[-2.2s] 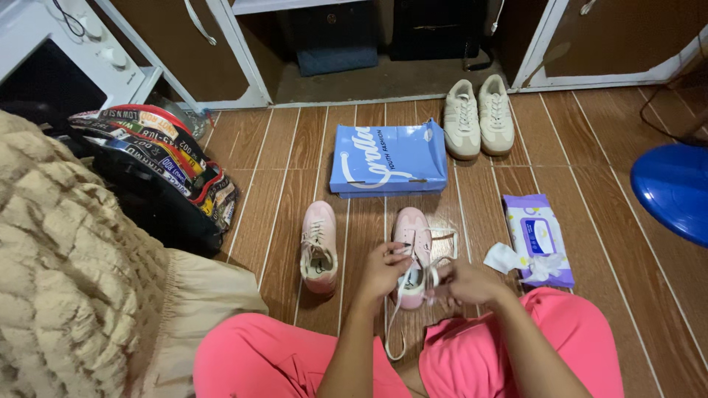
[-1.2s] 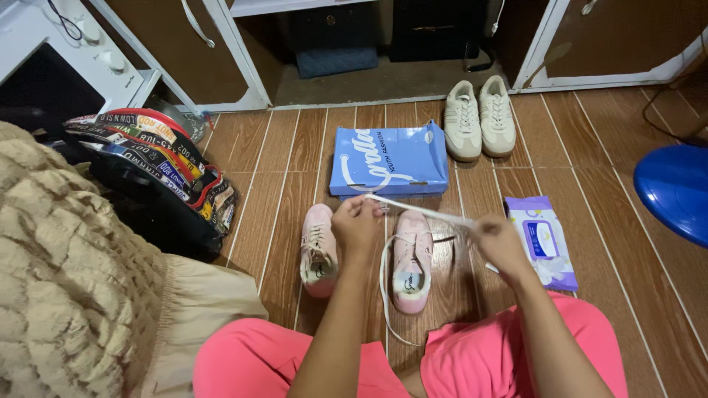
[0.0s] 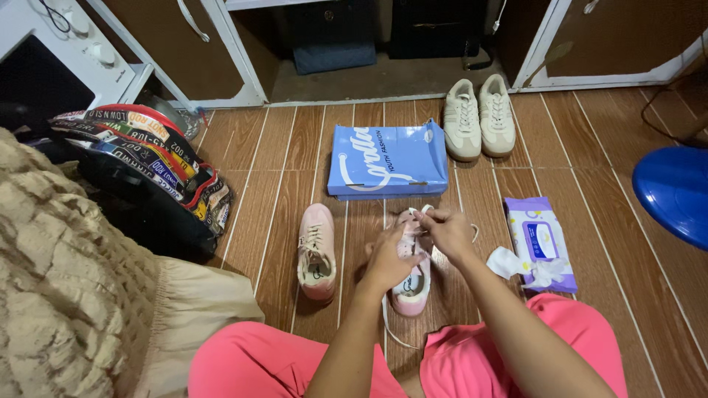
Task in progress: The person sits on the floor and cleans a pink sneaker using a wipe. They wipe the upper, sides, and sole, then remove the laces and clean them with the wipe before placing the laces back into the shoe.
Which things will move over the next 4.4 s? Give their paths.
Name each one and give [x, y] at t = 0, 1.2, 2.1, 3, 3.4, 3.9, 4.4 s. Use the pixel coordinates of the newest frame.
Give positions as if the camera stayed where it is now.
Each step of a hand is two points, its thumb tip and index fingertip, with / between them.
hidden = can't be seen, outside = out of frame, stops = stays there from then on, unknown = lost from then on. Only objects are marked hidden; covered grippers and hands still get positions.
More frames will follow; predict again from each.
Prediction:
white shoelace: [420, 221] [413, 230] [411, 230] [406, 234] [404, 231] stops
left hand: [421, 258]/[401, 223] [410, 263]/[403, 243] [411, 264]/[402, 244] [406, 259]/[402, 246] stops
right hand: [418, 216]/[420, 223] [413, 219]/[415, 218] [410, 228]/[416, 216] [406, 233]/[408, 209] [420, 242]/[406, 204] [410, 231]/[404, 209] [411, 241]/[391, 224]

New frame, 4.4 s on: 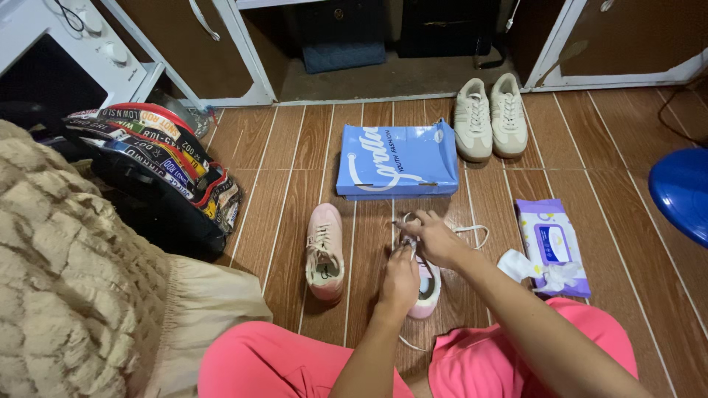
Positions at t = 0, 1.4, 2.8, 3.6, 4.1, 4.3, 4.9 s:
white shoelace: [409, 234] [422, 239] [416, 240] [415, 239] [413, 240] [415, 249] [434, 238]
left hand: [411, 258]/[409, 247] [410, 255]/[407, 227] [413, 258]/[403, 228] [418, 264]/[410, 253] [406, 270]/[408, 250] [407, 271]/[406, 251] [414, 262]/[416, 248]
right hand: [421, 242]/[400, 224] [430, 242]/[428, 234] [423, 242]/[424, 244] [421, 239]/[424, 241] [416, 244]/[423, 242] [419, 247]/[424, 247] [424, 301]/[422, 295]

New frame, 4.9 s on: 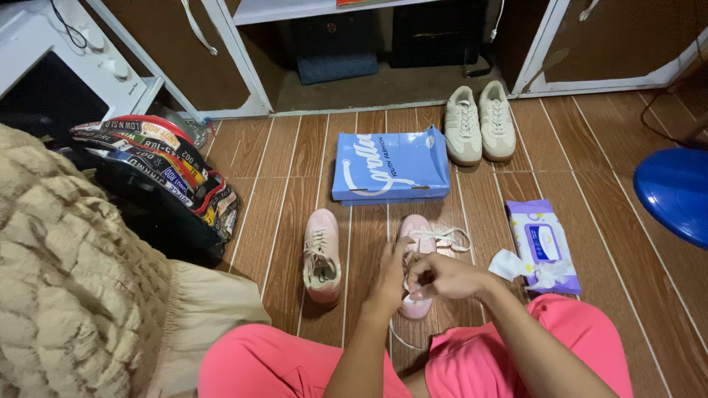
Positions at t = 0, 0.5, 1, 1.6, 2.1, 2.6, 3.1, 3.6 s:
white shoelace: [426, 238] [426, 244] [420, 260] [414, 259] [396, 297] [395, 329] [410, 303] [407, 301]
left hand: [408, 263]/[410, 248] [401, 268]/[413, 259] [415, 267]/[421, 258] [405, 280]/[405, 242] [410, 263]/[413, 245] [415, 271]/[412, 254] [404, 259]/[408, 253] [400, 262]/[408, 258]
right hand: [417, 299]/[416, 294] [434, 276]/[423, 259] [424, 268]/[412, 255] [418, 266]/[413, 258] [395, 296]/[391, 298] [416, 315]/[392, 305] [413, 281]/[419, 260] [413, 284]/[424, 252]

